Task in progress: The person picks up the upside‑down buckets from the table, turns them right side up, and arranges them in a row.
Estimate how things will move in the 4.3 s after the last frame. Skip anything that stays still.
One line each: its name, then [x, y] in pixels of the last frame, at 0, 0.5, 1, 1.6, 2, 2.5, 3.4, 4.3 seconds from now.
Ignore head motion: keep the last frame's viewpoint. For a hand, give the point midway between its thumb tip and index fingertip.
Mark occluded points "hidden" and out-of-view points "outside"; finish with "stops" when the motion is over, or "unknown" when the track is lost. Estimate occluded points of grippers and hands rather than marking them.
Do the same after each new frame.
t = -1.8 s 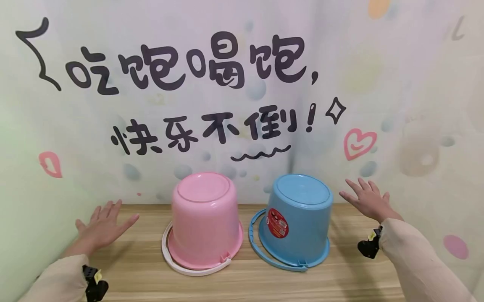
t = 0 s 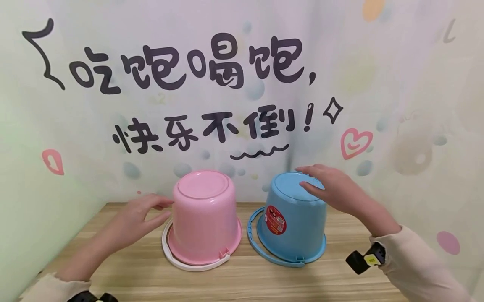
left hand: [172, 209] [178, 223] [177, 236] [178, 247] [180, 251] [184, 256] [187, 263] [188, 257]
right hand: [298, 179] [265, 189] [245, 207] [236, 223] [236, 233] [235, 242] [235, 245] [235, 235]

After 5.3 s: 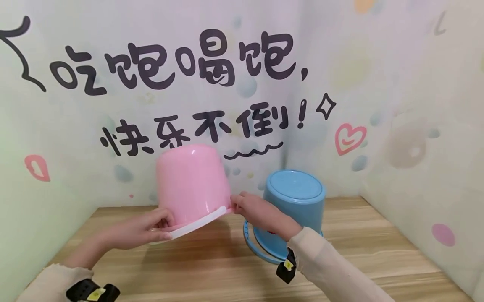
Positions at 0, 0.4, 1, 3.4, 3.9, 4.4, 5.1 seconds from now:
pink bucket with white handle: [194, 188] [193, 187] [195, 197] [187, 205] [192, 209] [191, 210] [192, 213]
left hand: [171, 234] [169, 221] [165, 204] unknown
right hand: [231, 212] [231, 194] [229, 175] [230, 175] [229, 175] stops

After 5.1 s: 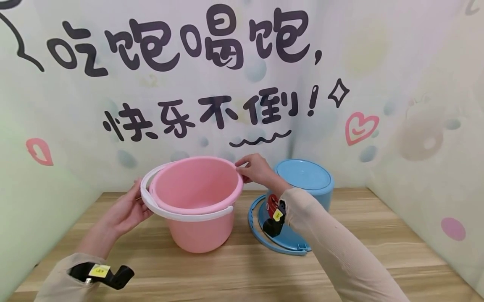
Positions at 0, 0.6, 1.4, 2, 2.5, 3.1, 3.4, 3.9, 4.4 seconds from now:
left hand: [148, 182] [147, 192] [152, 203] [155, 206] [151, 209] [157, 216] [172, 222] [206, 228] [237, 230]
right hand: [234, 168] [234, 168] [234, 168] [234, 169] [237, 169] [247, 172] [256, 173] [279, 172] [302, 173]

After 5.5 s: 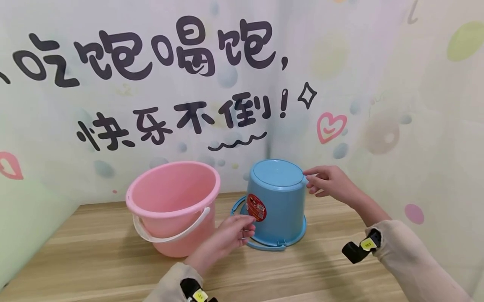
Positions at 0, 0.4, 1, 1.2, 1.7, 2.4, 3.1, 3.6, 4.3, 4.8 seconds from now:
blue bucket with red label: [276, 203] [276, 203] [276, 203] [276, 203] [276, 203] [276, 203] [276, 203] [274, 195] [272, 180] [272, 175]
left hand: [253, 217] [255, 219] [252, 216] [252, 217] [256, 226] [255, 244] [253, 242] [254, 237] [259, 220] [262, 214]
right hand: [304, 176] [307, 182] [307, 195] [305, 200] [304, 209] [303, 215] [302, 214] [303, 206] [306, 194] [313, 188]

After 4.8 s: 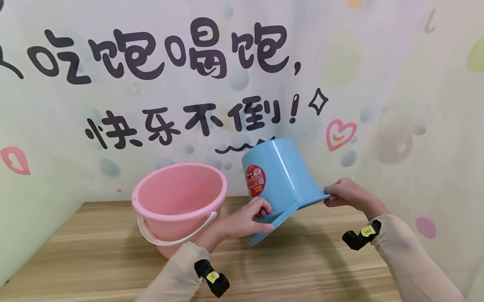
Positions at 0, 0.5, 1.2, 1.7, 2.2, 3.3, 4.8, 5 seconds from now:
blue bucket with red label: [281, 180] [284, 191] [288, 208] [293, 209] [292, 205] [289, 199] [291, 211] [292, 211]
left hand: [271, 221] [270, 213] [267, 205] [263, 192] [254, 184] [251, 173] [250, 184] [249, 186]
right hand: [322, 196] [325, 189] [324, 188] [322, 180] [319, 171] [327, 184] [323, 180] [323, 180]

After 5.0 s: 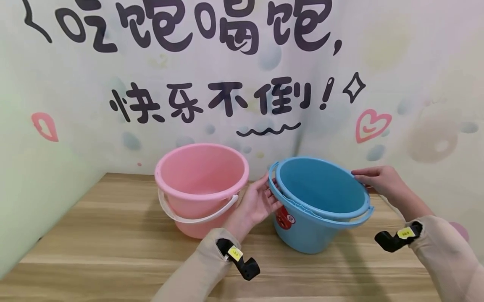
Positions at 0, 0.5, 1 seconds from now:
left hand: [273, 174] [269, 187] unknown

